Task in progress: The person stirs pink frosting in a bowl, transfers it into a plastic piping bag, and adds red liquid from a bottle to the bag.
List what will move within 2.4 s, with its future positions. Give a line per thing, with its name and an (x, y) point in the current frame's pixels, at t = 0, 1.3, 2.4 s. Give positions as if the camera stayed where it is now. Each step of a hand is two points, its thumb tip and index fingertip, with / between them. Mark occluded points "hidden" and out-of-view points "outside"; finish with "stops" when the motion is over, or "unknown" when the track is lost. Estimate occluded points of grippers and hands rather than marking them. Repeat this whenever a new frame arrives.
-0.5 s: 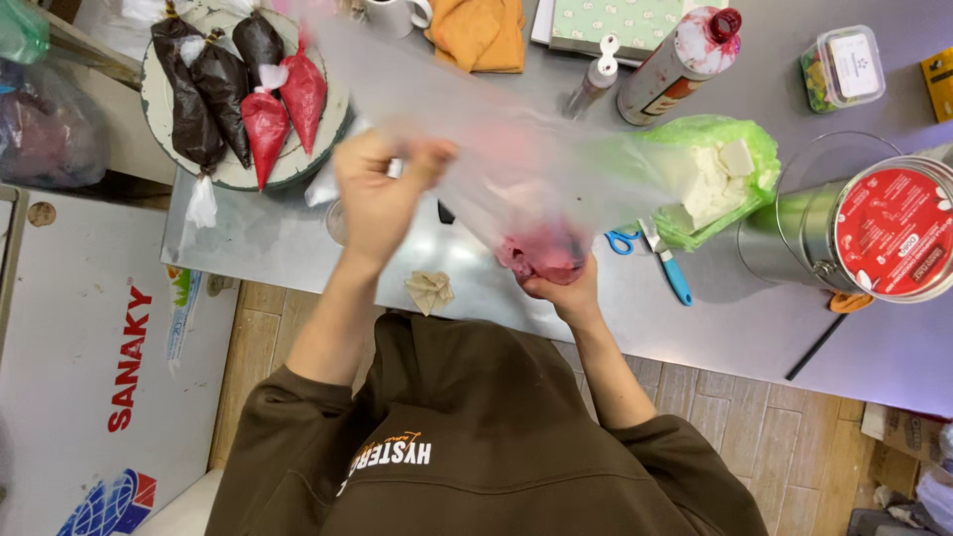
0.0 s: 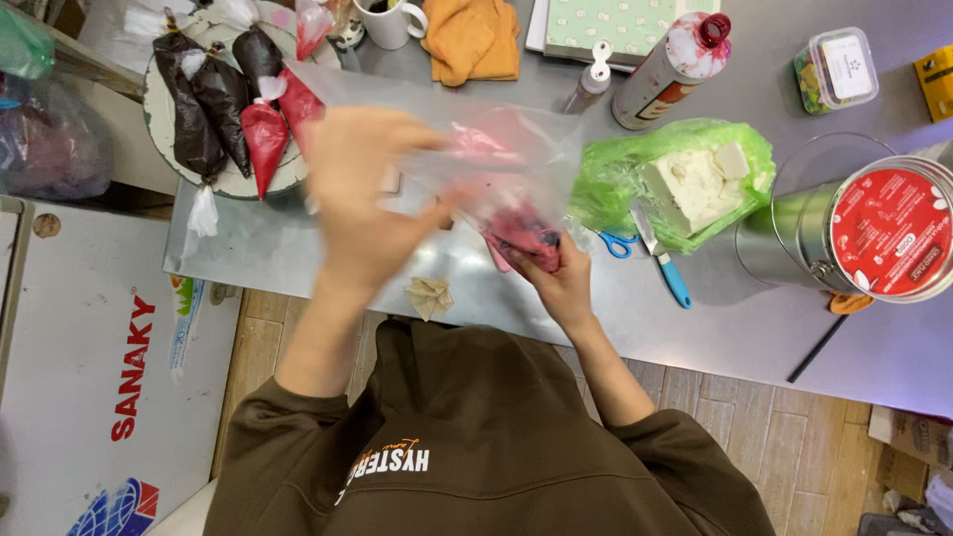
clear plastic piping bag with pink frosting: (514, 194) (429, 215) (649, 199)
left hand: (461, 185)/(420, 136) (577, 249)/(572, 250) (562, 205)/(574, 186)
right hand: (517, 253)/(529, 230) (495, 230)/(514, 188) (673, 155)/(627, 190)

